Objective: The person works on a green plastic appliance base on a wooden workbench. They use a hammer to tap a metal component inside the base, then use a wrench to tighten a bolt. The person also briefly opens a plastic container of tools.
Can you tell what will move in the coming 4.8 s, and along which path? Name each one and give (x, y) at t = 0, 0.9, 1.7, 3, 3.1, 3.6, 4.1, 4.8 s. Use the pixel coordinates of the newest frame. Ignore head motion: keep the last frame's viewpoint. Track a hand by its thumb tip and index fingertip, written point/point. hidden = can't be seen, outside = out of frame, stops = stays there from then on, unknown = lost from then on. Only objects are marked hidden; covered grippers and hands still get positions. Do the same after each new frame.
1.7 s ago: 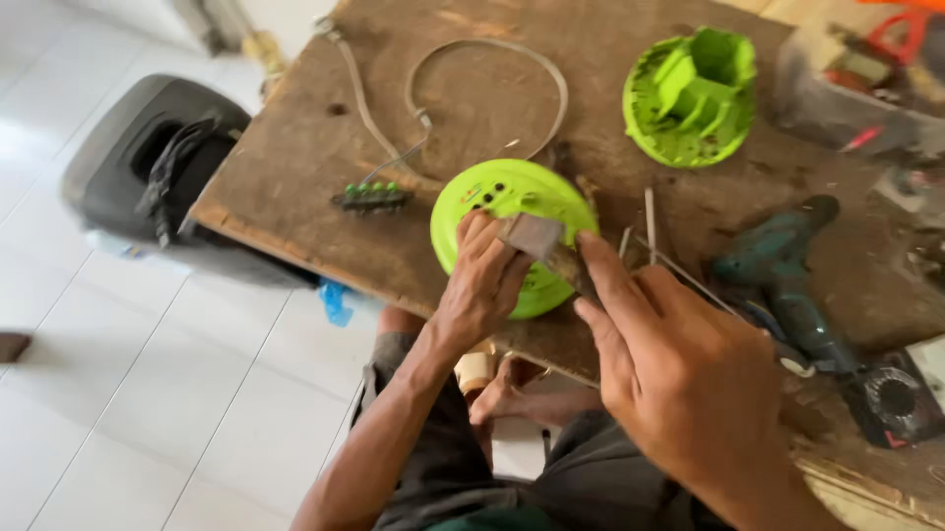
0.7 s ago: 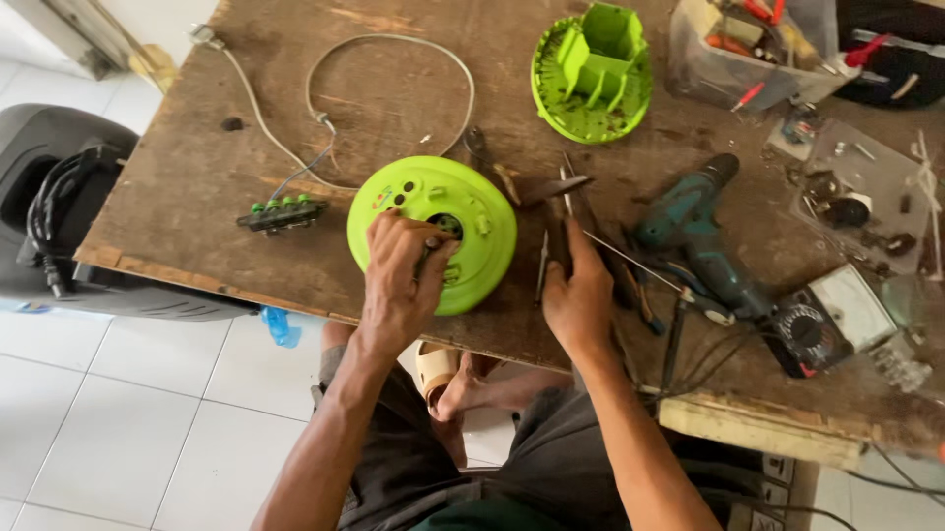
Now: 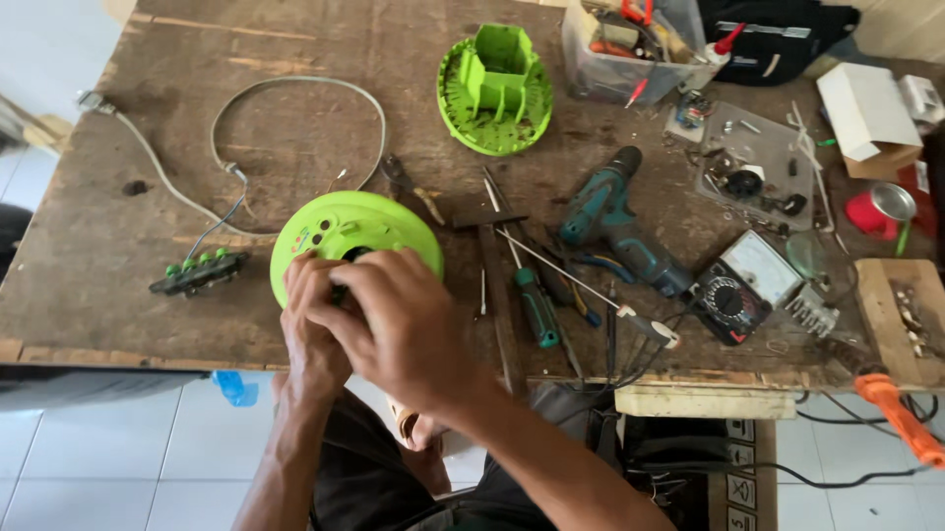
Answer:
small dark metal punch: (340, 294) hidden (328, 293) (480, 80) (508, 68) (603, 25) stops
clear plastic tool container: (632, 47) (632, 47) (629, 38) (648, 75) (650, 73) (664, 64) (659, 65) (666, 62)
beige digital multimeter: (620, 35) (620, 35) (620, 35) (620, 35) (620, 35) (629, 52) (745, 102) (725, 143)
left hand: (363, 291)/(350, 278) (359, 287)/(352, 281) (343, 286)/(343, 286) (526, 63)/(496, 42) (614, 25)/outside (610, 39)/(627, 7) (615, 36)/(626, 6) (612, 26)/outside
right hand: (308, 312)/(325, 276) (326, 282)/(352, 289) (623, 94)/(630, 49) (600, 163)/(602, 166) (602, 162)/(603, 165) (602, 87)/(648, 39) (730, 100)/(766, 97) (610, 99)/(621, 42)

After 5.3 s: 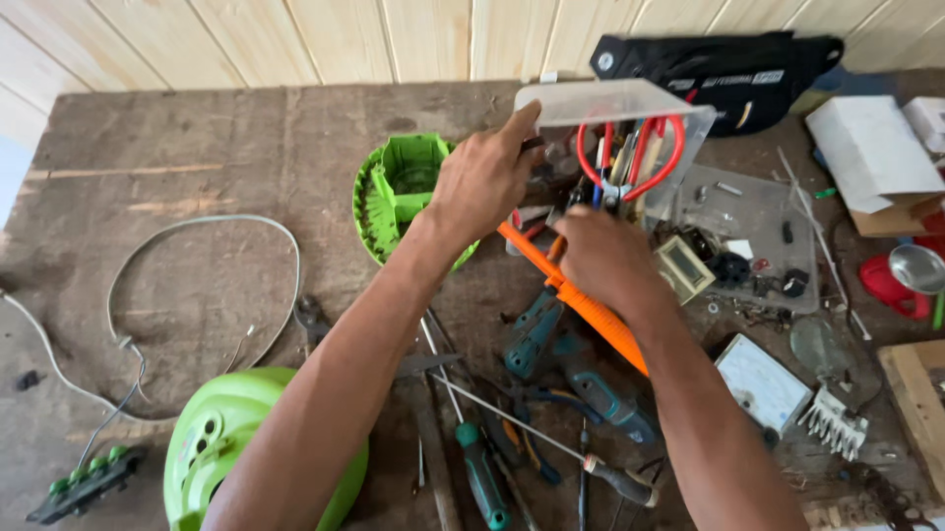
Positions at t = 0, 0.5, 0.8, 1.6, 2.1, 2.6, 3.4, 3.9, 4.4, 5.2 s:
small dark metal punch: (532, 143) (529, 149) (536, 148) (532, 144) hidden hidden (523, 94) (497, 61) (426, 172) outside
clear plastic tool container: (608, 159) (603, 156) (608, 154) (611, 156) (610, 157) (600, 153) (586, 149) (576, 124) (570, 136) (570, 136)
silver socket wrench: hidden hidden hidden hidden hidden hidden hidden (790, 146) (867, 291) (396, 472)
red-handled scissors: (623, 170) (503, 139) stops
red-tipped paintbrush: hidden hidden hidden (554, 195) (554, 175) (525, 211) stops
blue and white marker: (600, 174) (600, 174) (600, 174) (594, 227) hidden hidden hidden (586, 238) stops
left hand: (540, 152)/(536, 109) (538, 159)/(539, 111) (539, 164)/(541, 113) (539, 164)/(552, 115) (542, 156)/(549, 113) (529, 161)/(540, 113) (527, 117)/(515, 109) (514, 62)/(490, 38) (471, 94)/(462, 103) outside
right hand: (575, 250)/(558, 260) (596, 262)/(568, 234) (648, 233)/(654, 213) (555, 242)/(572, 199) (543, 208)/(611, 148) (617, 156)/(619, 158) (637, 133)/(634, 144) (857, 143)/(892, 166) (897, 217)/(904, 238) (395, 509)/(401, 468)

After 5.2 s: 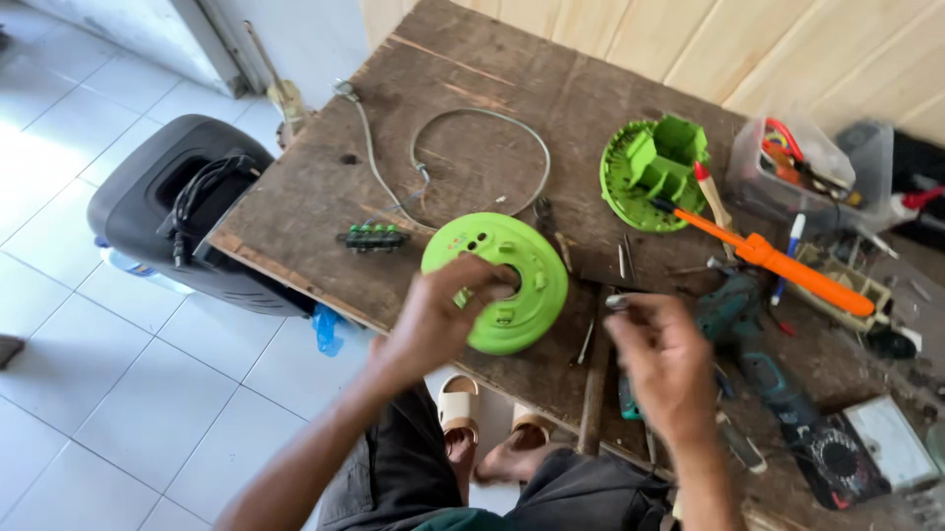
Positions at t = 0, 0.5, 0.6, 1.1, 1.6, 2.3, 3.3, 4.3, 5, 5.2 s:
green appliance base: (496, 280) (496, 280) (496, 280) (496, 280) (465, 304) (467, 304) (467, 306) (475, 303) stops
small dark metal punch: (502, 283) (474, 374) (478, 397) (467, 414) (478, 290) hidden hidden hidden hidden hidden
silver socket wrench: (620, 302) (499, 376) (499, 400) (485, 418) (511, 279) (489, 279) (555, 296) (542, 231) (525, 225) (526, 226)
left hand: (507, 290)/(513, 283) (467, 375)/(487, 367) (472, 402)/(488, 397) (454, 416)/(475, 397) (492, 353)/(439, 254) (498, 338)/(461, 261) (501, 337)/(454, 281) (469, 328)/(450, 260) (460, 326)/(438, 269) (456, 321)/(451, 271)
right hand: (614, 321)/(618, 305) (492, 395)/(485, 362) (495, 419)/(489, 383) (467, 441)/(475, 389) (489, 274)/(500, 267) (472, 279)/(476, 274) (463, 280)/(482, 279) (457, 282)/(465, 268) (462, 263)/(455, 268) (465, 269)/(452, 270)

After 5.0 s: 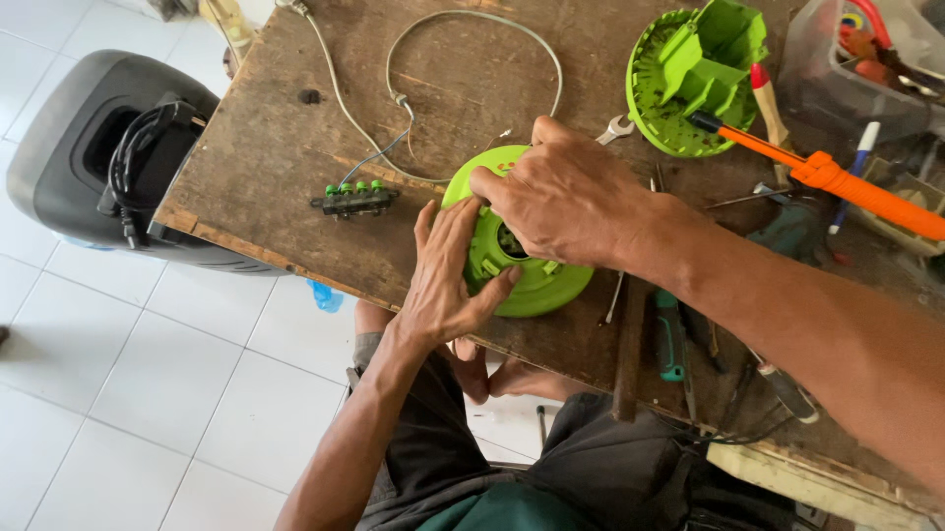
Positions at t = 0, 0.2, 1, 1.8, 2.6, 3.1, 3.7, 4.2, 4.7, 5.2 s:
green appliance base: (520, 233) (521, 231) (516, 236) (505, 235) (514, 235) (517, 231) (518, 239) (517, 242) (527, 243) (536, 251)
small dark metal punch: hidden hidden hidden hidden (592, 255) (580, 259) (585, 252) (582, 249) (607, 243) (598, 239)
silver socket wrench: (605, 137) (616, 130) (582, 190) (483, 199) (509, 189) (516, 187) (511, 199) (497, 217) (553, 251) (607, 305)
left hand: (513, 273)/(482, 199) (508, 267)/(498, 200) (559, 301)/(516, 218) (575, 282)/(522, 214) (574, 280)/(536, 224) (570, 276)/(539, 227) (572, 286)/(533, 222) (578, 298)/(529, 215) (595, 249)/(603, 240) (598, 246)/(602, 239)
right hand: (515, 191)/(506, 198) (519, 200)/(502, 200) (557, 229)/(555, 235) (577, 234)/(583, 247) (580, 254)/(604, 271) (577, 261)/(605, 271) (598, 253)/(599, 247) (584, 245)/(602, 234) (634, 267)/(642, 221) (621, 253)/(617, 252)

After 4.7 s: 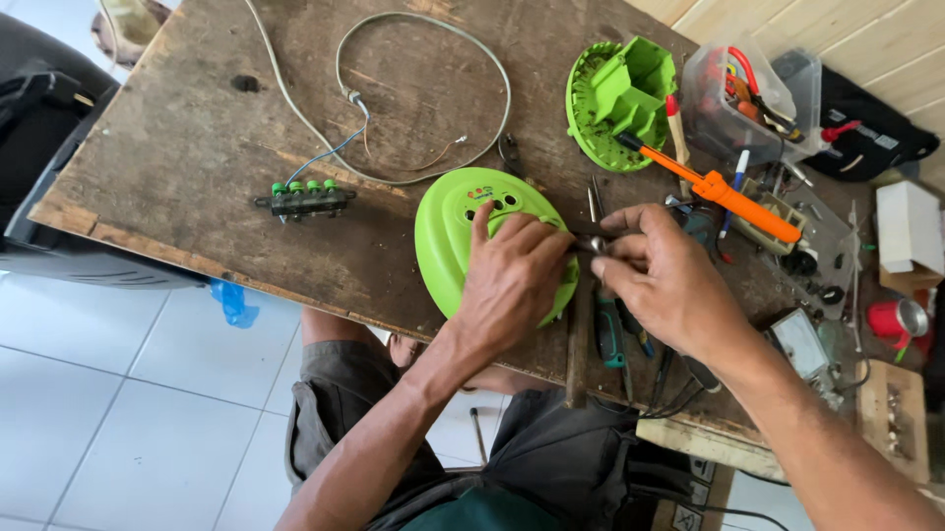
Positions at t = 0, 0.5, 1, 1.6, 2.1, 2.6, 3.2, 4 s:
hammer: (580, 324) (580, 324) (580, 324) (580, 324) (580, 324) (580, 324) (580, 324) (752, 289)
small dark metal punch: (576, 245) (566, 242) (548, 218) (558, 229) (563, 230) (566, 233) (578, 238) (577, 239)
silver socket wrench: (602, 246) (685, 289) (706, 287) (694, 287) (713, 285) (718, 283) (767, 289) (767, 289)
left hand: (565, 251)/(571, 242) (566, 248)/(569, 241) (562, 233)/(561, 216) (566, 241)/(566, 235) (571, 240)/(571, 235) (574, 244)/(571, 239) (582, 249)/(583, 239) (583, 253)/(583, 241)
right hand: (603, 266)/(605, 226) (593, 254)/(587, 253) (651, 270)/(652, 254) (636, 288)/(639, 264) (634, 290)/(637, 266) (635, 292)/(635, 268) (611, 310)/(613, 300) (706, 303)/(722, 259)

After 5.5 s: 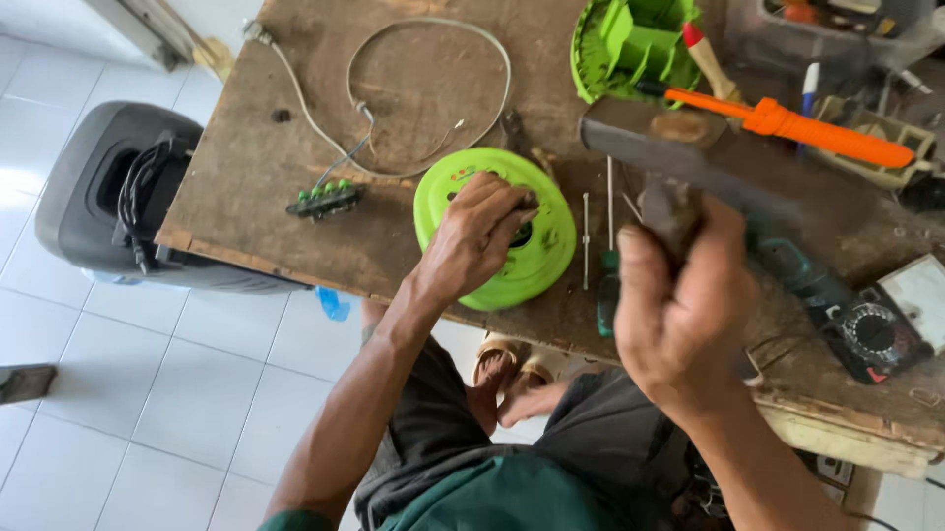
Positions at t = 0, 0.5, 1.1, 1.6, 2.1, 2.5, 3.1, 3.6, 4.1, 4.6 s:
hammer: (672, 207) (649, 207) (644, 219) (628, 217) (605, 219) (637, 223) (583, 226) (642, 246) (634, 288) (628, 292)
small dark metal punch: (527, 201) (527, 201) (522, 203) (528, 204) (524, 205) (524, 202) (523, 208) (518, 200) (487, 203) (506, 224)
left hand: (531, 211)/(528, 213) (530, 211)/(531, 208) (526, 215)/(525, 212) (530, 212)/(531, 208) (528, 213)/(528, 212) (528, 213)/(528, 210) (530, 218)/(517, 230) (524, 210)/(522, 207) (500, 209)/(503, 204) (502, 232)/(509, 224)
right hand: (638, 241)/(674, 205) (621, 241)/(646, 210) (613, 251)/(635, 232) (603, 247)/(628, 230) (586, 253)/(599, 238) (595, 254)/(625, 277) (572, 264)/(625, 276) (615, 272)/(621, 268) (613, 305)/(611, 324) (607, 309)/(606, 321)

